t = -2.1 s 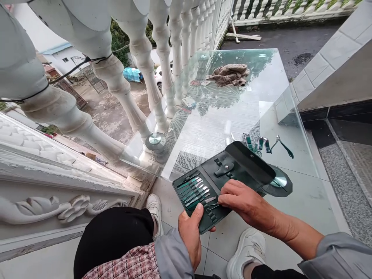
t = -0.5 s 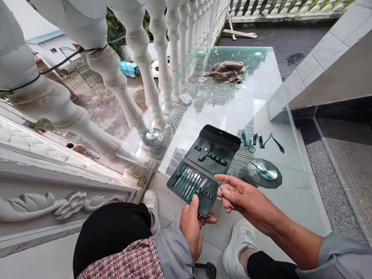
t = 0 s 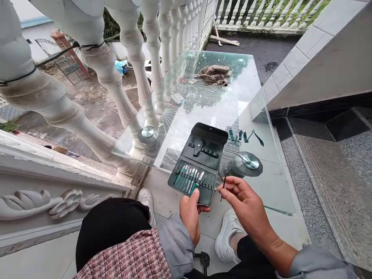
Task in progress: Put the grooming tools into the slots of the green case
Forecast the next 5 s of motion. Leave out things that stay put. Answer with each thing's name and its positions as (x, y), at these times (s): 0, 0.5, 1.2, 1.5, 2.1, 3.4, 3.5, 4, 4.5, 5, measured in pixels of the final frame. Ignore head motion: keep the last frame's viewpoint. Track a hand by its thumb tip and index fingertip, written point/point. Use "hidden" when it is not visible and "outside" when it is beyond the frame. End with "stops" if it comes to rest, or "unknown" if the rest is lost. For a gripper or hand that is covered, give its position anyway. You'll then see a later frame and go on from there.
thin green pick tool: (223, 188) (211, 208) (209, 195) (213, 193) (213, 193) (215, 192) (215, 192) (213, 184) hidden hidden
left hand: (200, 188)/(202, 193) (211, 196)/(211, 198) (211, 195)/(208, 199) (203, 189)/(209, 194) (208, 193)/(213, 201) (208, 193)/(211, 199) (209, 192)/(212, 198) (209, 193)/(210, 196) (204, 189)/(206, 191) (206, 188)/(205, 188)
right hand: (221, 190)/(223, 183) (217, 209)/(208, 207) (216, 210)/(209, 202) (222, 205)/(217, 202) (219, 202)/(216, 207) (217, 200)/(217, 204) (218, 202)/(216, 201) (219, 198)/(215, 191) (258, 160)/(255, 162) (247, 159)/(246, 162)

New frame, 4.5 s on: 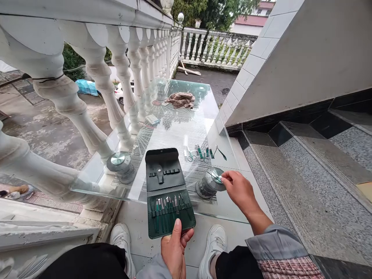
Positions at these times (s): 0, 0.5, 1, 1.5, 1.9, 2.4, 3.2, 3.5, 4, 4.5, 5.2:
slim green manicure stick: (216, 177) (212, 175) (203, 204) (191, 218) (191, 217) (189, 215) (189, 213) (189, 213) (187, 213) (186, 215) (185, 212)
left hand: (180, 218)/(182, 219) (181, 216)/(182, 216) (180, 216)/(184, 218) (183, 218)/(189, 217) (183, 220)/(186, 214) (186, 222)/(191, 221) (182, 220)/(189, 220) (180, 222)/(186, 217) (181, 219)/(189, 220) (182, 222)/(188, 224) (179, 219)/(188, 221)
right hand: (223, 178)/(222, 179) (216, 177)/(215, 180) (205, 206)/(203, 204) (199, 227)/(195, 228) (198, 226)/(197, 229) (194, 221)/(191, 217) (195, 232)/(194, 229) (196, 229)/(196, 228) (197, 218)/(195, 220) (194, 220)/(195, 229) (193, 225)/(194, 227)

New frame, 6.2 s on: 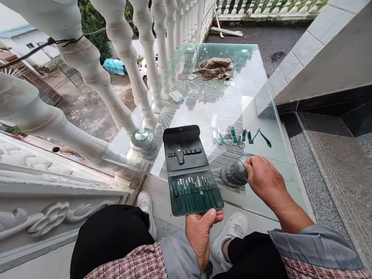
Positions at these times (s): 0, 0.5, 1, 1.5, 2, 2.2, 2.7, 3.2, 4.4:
thin metal pick tool: (245, 164) (234, 168) (216, 174) (212, 175) (209, 181) (209, 182) (210, 180) (214, 191) (216, 204)
left hand: (218, 209)/(213, 204) (211, 203)/(210, 203) (211, 203)/(208, 202) (210, 202)/(207, 202) (208, 202)/(208, 204) (208, 202)/(207, 204) (207, 201)/(205, 201) (206, 200)/(206, 199) (214, 206)/(212, 205)
right hand: (246, 164)/(246, 169) (233, 163)/(230, 154) (215, 168)/(215, 161) (211, 167)/(208, 160) (210, 172)/(203, 174) (212, 172)/(204, 173) (218, 173)/(209, 171) (218, 189)/(218, 194) (218, 202)/(211, 201)

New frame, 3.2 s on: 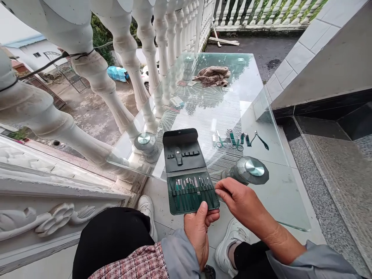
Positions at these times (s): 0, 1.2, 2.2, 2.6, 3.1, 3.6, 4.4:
thin metal pick tool: (214, 190) (216, 199) (212, 195) stops
left hand: (207, 200)/(207, 200) (215, 206)/(213, 206) (223, 208)/(216, 197) (221, 207)/(215, 199) (220, 208)/(216, 201) (218, 208)/(217, 207) (222, 210)/(218, 203)
right hand: (218, 190)/(219, 194) (219, 202)/(212, 201) (215, 200)/(220, 206) (221, 199)/(220, 206) (221, 197)/(224, 207) (223, 207)/(226, 216) (219, 202)/(224, 213)

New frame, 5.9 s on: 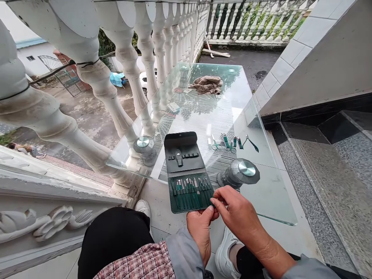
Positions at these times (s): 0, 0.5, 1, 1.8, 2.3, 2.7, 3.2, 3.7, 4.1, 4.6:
thin metal pick tool: (210, 193) (208, 185) (208, 181) hidden hidden hidden hidden hidden hidden hidden
left hand: (218, 205)/(214, 198) (219, 205)/(215, 197) (218, 204)/(212, 195) (217, 207)/(212, 198) (208, 201)/(207, 202) (221, 212)/(215, 211) (187, 149)/(184, 151) (179, 137)/(178, 141) (176, 137)/(176, 141) (175, 136)/(174, 139)
right hand: (216, 198)/(216, 202) (213, 199)/(206, 206) (206, 196)/(204, 195) (217, 194)/(211, 194) (212, 191)/(207, 187) (225, 176)/(220, 173) (221, 152)/(219, 149) (248, 134)/(253, 131) (247, 133)/(252, 131) (253, 134)/(258, 134)

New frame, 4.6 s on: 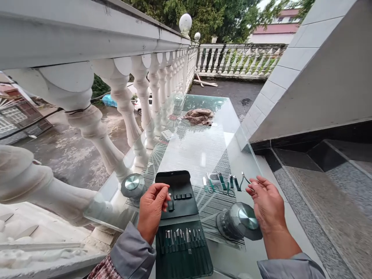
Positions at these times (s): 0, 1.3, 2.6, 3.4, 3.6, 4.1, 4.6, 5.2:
large green nail clipper: (223, 183) (183, 188) (169, 192) (171, 192) (171, 192) (170, 208) stops
left hand: (169, 188)/(168, 189) (168, 206)/(173, 188) (168, 220)/(168, 209) (169, 204)/(169, 205) (170, 204)/(169, 205) (167, 205)/(167, 204) (169, 204)/(175, 203) (205, 248)/(206, 233)
right hand: (253, 181)/(258, 179) (181, 187)/(182, 175) (171, 193)/(167, 186) (172, 194)/(169, 187) (172, 194)/(168, 187) (170, 192)/(167, 199) (244, 183)/(245, 177) (211, 192)/(206, 189)

